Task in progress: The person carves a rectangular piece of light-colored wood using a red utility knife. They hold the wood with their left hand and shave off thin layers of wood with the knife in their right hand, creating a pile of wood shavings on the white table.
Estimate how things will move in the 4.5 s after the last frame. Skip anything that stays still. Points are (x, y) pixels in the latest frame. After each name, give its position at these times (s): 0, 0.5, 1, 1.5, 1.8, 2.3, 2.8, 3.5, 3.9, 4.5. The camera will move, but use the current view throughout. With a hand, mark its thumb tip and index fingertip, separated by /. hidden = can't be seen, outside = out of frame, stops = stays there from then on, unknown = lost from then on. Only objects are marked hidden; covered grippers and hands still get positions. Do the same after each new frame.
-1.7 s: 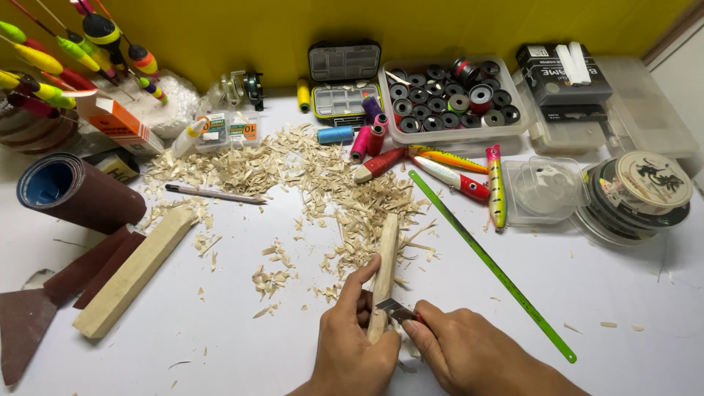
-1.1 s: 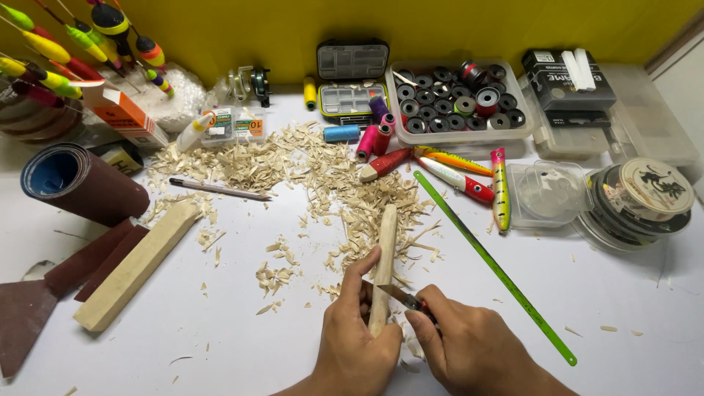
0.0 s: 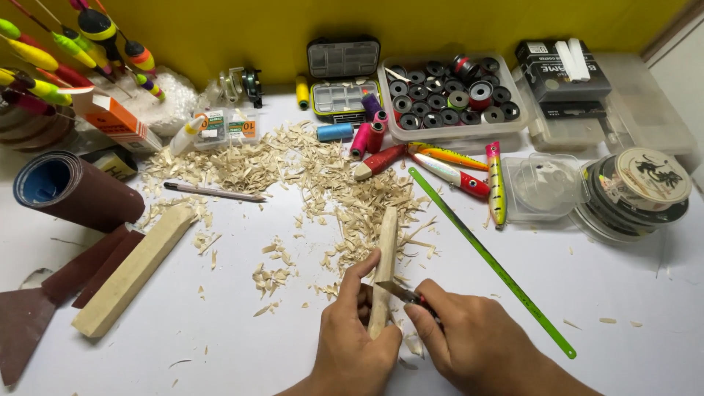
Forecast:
red utility knife: (421, 303) (413, 315) (416, 303) (411, 316) (417, 299) (411, 316) (431, 292) (425, 295) (423, 297) (420, 309)
right hand: (411, 315)/(426, 314) (405, 322)/(419, 332) (405, 313)/(423, 320) (402, 325)/(418, 337) (407, 311)/(425, 318) (403, 324)/(417, 329) (423, 301)/(442, 314) (413, 301)/(432, 324) (414, 302)/(434, 327) (412, 310)/(431, 334)

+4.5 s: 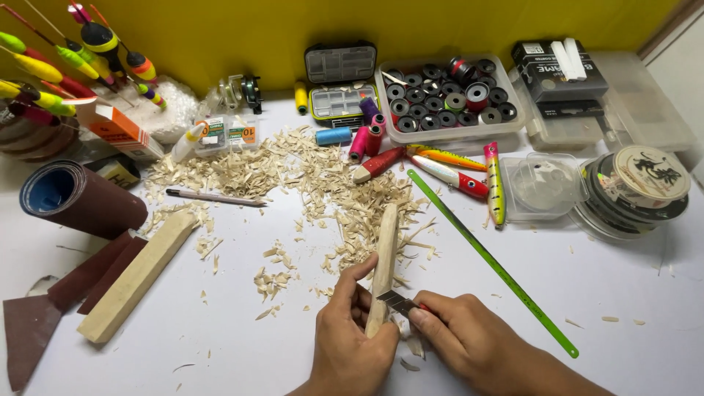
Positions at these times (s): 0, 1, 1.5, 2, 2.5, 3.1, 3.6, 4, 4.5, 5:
long partly carved wooden stick: (383, 275) (408, 284) (413, 303) (333, 332) (368, 325) (340, 307) (337, 287) (313, 319) (354, 274) (366, 257)
red utility knife: (420, 311) (499, 282) (504, 284) (557, 286) (561, 287) (551, 290) (523, 291) (492, 293) (427, 287) (393, 266)
small bunch of wood shavings: hidden outside outside (372, 386) (395, 261) (382, 252) (392, 288) (392, 288) (392, 288) hidden
left hand: (385, 325)/(380, 259) (402, 324)/(414, 309) (380, 337)/(377, 272) outside (389, 258)/(410, 218) (366, 275)/(385, 246) (351, 359)/(360, 317) (344, 324)/(361, 289) (341, 308)/(343, 277) (355, 316)/(353, 255)
right hand: (413, 312)/(432, 337) (466, 259)/(471, 230) (485, 245)/(486, 233) (556, 229)/(566, 231) (556, 233)/(564, 233) (549, 241)/(562, 241) (515, 248)/(520, 244) (466, 259)/(477, 250) (421, 296)/(404, 254) (386, 267)/(408, 288)

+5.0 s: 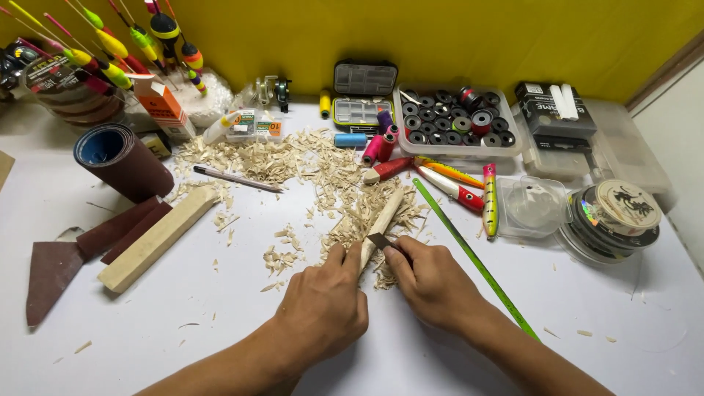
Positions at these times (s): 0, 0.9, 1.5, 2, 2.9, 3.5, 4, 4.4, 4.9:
red utility knife: (394, 252) (387, 249) (385, 256) (390, 241) (393, 241) (393, 242) (387, 255) (387, 243) (385, 239)
left hand: (354, 293)/(358, 240) (360, 286)/(360, 242) (358, 286)/(372, 223) (357, 287)/(363, 224) (355, 288)/(359, 218) (355, 289)/(361, 219) (358, 285)/(363, 226) (361, 280)/(375, 244) (358, 280)/(362, 261)
right hand: (387, 252)/(405, 273) (384, 252)/(395, 267) (379, 268)/(390, 267) (388, 244)/(398, 258) (387, 245)/(397, 262) (387, 246)/(399, 263) (387, 257)/(398, 266) (386, 243)/(397, 254) (382, 242)/(394, 252)

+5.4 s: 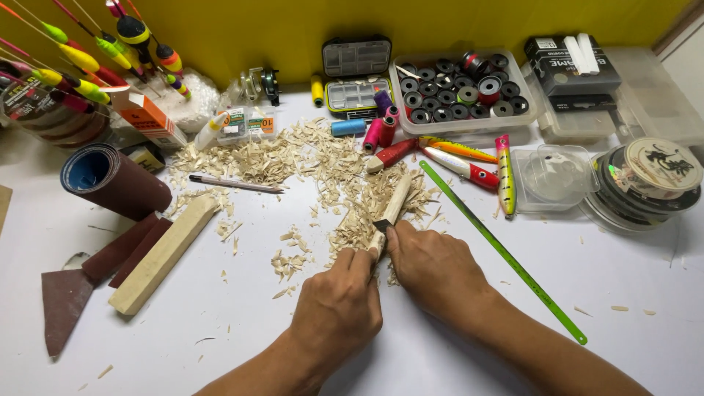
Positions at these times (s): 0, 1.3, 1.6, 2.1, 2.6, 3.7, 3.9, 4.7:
red utility knife: (394, 232) (395, 231) (395, 228) (396, 229) (397, 231) (397, 259) (397, 261) (393, 255)
left hand: (366, 280)/(376, 258) (373, 277)/(377, 234) (369, 278)/(372, 229) (372, 279)/(376, 242) (370, 280)/(366, 269) (370, 276)/(368, 240) (371, 273)/(372, 244) (371, 273)/(377, 248)
right hand: (389, 237)/(404, 247) (393, 231)/(406, 242) (392, 233)/(406, 243) (393, 232)/(404, 246) (394, 232)/(406, 248) (395, 273)/(398, 232) (394, 274)/(394, 238) (394, 253)/(393, 252)

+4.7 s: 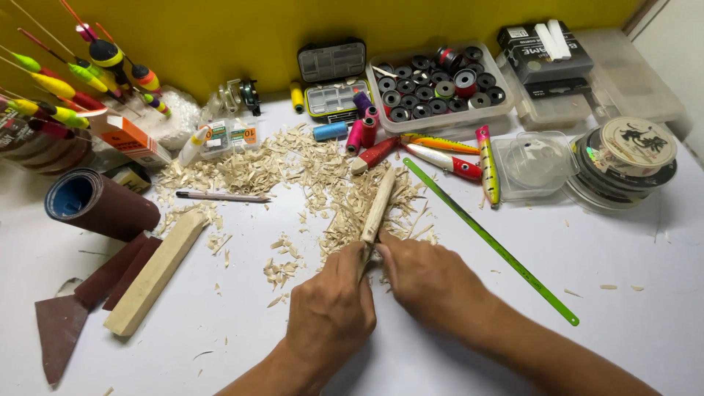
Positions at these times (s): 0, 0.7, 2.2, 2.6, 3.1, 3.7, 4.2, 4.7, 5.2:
red utility knife: (382, 254) (414, 266) (415, 262) (414, 267) (394, 258) (417, 264) (418, 266) (415, 263) (412, 241)
left hand: (360, 274)/(364, 249) (362, 279)/(351, 227) (360, 276)/(351, 226) (363, 276)/(351, 221) (365, 281)/(352, 218) (373, 268)/(359, 224) stops
right hand: (382, 252)/(382, 251) (376, 262)/(378, 234) (373, 256)/(377, 230) (372, 262)/(379, 258) (376, 261)/(381, 264) (375, 262)/(387, 256) (371, 261)/(377, 244) (371, 258)/(379, 247) (398, 255)/(388, 217)

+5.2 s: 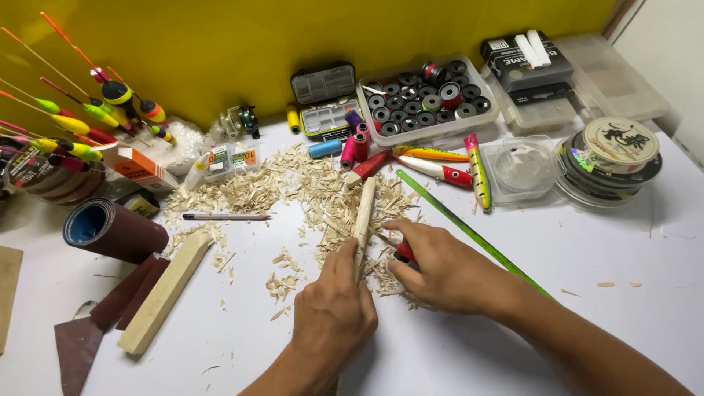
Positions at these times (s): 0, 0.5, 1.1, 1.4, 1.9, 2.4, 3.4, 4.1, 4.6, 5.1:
long partly carved wooden stick: (359, 244) (357, 245) (358, 244) (359, 244) (361, 245) (361, 247) (361, 247) (363, 247) (351, 286) (351, 286)
red utility knife: (405, 250) (392, 237) (380, 233) (381, 234) (380, 236) (383, 238) (383, 245) (384, 236) stops
left hand: (362, 285)/(353, 239) (366, 282)/(366, 281) (365, 287)/(358, 295) (363, 288)/(366, 285) (364, 288)/(363, 291) (362, 291)/(368, 287) (363, 290)/(366, 289) (363, 291)/(361, 293) unknown
right hand: (391, 264)/(382, 228) (385, 242)/(399, 252) (377, 234)/(389, 249) (385, 235)/(397, 254) (386, 242)/(395, 253) (393, 246)/(399, 258) (386, 253)/(396, 260) (386, 237)/(400, 249) (383, 223)/(399, 251) (386, 224)/(399, 249)

